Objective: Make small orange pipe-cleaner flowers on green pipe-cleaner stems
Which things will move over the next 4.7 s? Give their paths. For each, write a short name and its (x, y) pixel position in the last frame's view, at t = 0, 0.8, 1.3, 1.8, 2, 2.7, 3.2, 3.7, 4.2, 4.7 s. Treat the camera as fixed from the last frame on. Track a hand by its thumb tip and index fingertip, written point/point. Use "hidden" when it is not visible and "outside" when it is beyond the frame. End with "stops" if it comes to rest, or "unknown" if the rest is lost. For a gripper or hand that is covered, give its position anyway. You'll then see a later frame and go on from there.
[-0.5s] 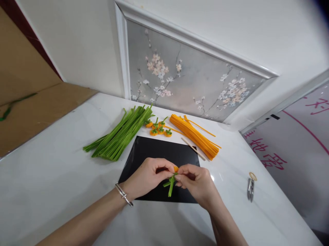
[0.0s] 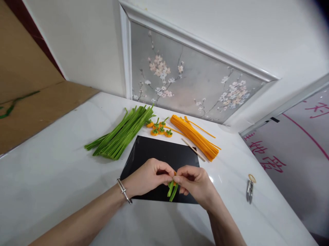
orange pipe-cleaner flower with green stem: (174, 183) (174, 181) (174, 185) (174, 177) (174, 176) (174, 167) stops
left hand: (174, 179)/(176, 183) (172, 177)/(176, 180) (176, 182)/(174, 180) (176, 176)/(173, 172) (177, 175)/(175, 171) (176, 165)/(172, 161) (173, 165)/(174, 165) (172, 166)/(174, 167) (174, 168)/(175, 170) (176, 164)/(172, 169)
right hand: (172, 176)/(175, 181) (173, 173)/(175, 178) (181, 178)/(168, 185) (181, 173)/(176, 173) (181, 171)/(176, 175) (179, 174)/(179, 174) (180, 168)/(176, 169) (178, 168)/(178, 175) (176, 165)/(178, 173) (183, 171)/(172, 173)

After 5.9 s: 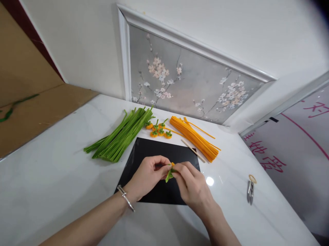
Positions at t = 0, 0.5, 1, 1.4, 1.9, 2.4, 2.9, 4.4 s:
left hand: (176, 166)/(172, 171) (176, 168)/(173, 173) (172, 165)/(172, 167) (174, 168)/(174, 171) (177, 165)/(176, 166) (177, 163)/(174, 167) (177, 160)/(173, 164) (175, 170)/(179, 166)
right hand: (178, 173)/(172, 171) (180, 171)/(173, 174) (181, 166)/(180, 171) (182, 171)/(174, 175) (184, 167)/(179, 167) (181, 167)/(180, 173) (185, 165)/(180, 166) (180, 166)/(180, 170)

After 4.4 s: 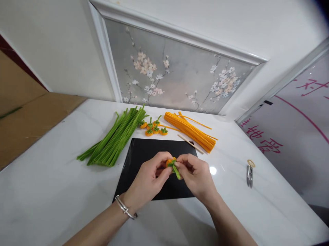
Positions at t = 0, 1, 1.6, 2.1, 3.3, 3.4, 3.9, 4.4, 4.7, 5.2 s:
left hand: (171, 167)/(174, 162) (171, 163)/(175, 158) (172, 164)/(176, 158) (170, 164)/(175, 160) (168, 158)/(172, 160) (171, 162)/(172, 161) (174, 167)/(176, 164) (175, 168)/(175, 158) (175, 171)/(175, 164) (173, 172)/(172, 159)
right hand: (176, 163)/(176, 167) (186, 157)/(184, 156) (181, 166)/(174, 166) (181, 166)/(174, 163) (190, 163)/(180, 159) (187, 164)/(178, 162) (179, 164)/(177, 167) (178, 167)/(179, 169) (176, 167)/(177, 172) (173, 164)/(177, 169)

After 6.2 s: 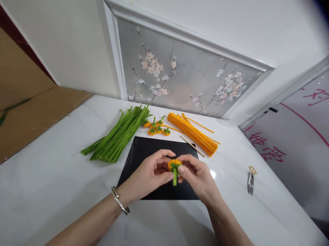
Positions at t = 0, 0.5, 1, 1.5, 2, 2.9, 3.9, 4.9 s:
orange pipe-cleaner flower with green stem: (175, 167) (176, 165) (173, 163) (172, 159) (172, 157) (174, 163) (172, 163) (174, 159)
left hand: (175, 173)/(176, 158) (174, 165)/(176, 157) (170, 156)/(174, 155) (171, 162)/(172, 152) (167, 158)/(171, 150) (171, 168)/(177, 155) (172, 170)/(173, 161) (173, 159)/(171, 152)
right hand: (178, 165)/(176, 163) (183, 156)/(174, 160) (178, 164)/(176, 159) (184, 158)/(178, 154) (180, 159)/(177, 167) (177, 164)/(178, 162) (177, 167)/(179, 155) (178, 161)/(180, 160)

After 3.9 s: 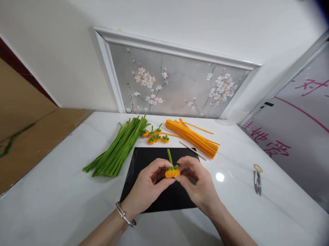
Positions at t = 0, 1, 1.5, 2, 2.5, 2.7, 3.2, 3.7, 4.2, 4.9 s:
left hand: (173, 179)/(173, 169) (173, 167)/(170, 161) (171, 174)/(178, 169) (173, 174)/(178, 173) (173, 174)/(177, 174) (172, 174)/(176, 170) (172, 175)/(177, 172) (175, 171)/(175, 167) (178, 176)/(177, 166) (173, 168)/(172, 163)
right hand: (178, 175)/(179, 163) (178, 169)/(180, 168) (182, 171)/(178, 170) (183, 174)/(178, 174) (181, 172)/(178, 170) (182, 172)/(178, 172) (180, 171)/(178, 174) (179, 171)/(178, 169) (181, 165)/(183, 167) (180, 163)/(179, 164)

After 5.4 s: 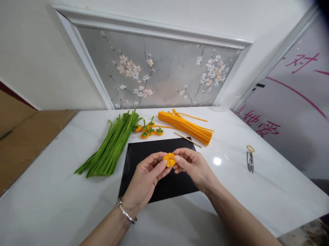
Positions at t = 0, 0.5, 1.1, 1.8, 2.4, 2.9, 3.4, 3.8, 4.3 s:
left hand: (167, 161)/(167, 155) (169, 161)/(168, 157) (171, 163)/(168, 159) (165, 159)/(166, 164) (166, 159)/(166, 158) (170, 167)/(166, 152) (167, 165)/(166, 153) (164, 167)/(163, 152) (163, 164)/(163, 160)
right hand: (174, 156)/(173, 156) (171, 160)/(172, 154) (171, 160)/(172, 157) (171, 161)/(171, 159) (169, 162)/(171, 158) (173, 159)/(170, 151) (173, 158)/(168, 152) (167, 166)/(162, 155) (167, 165)/(164, 156)

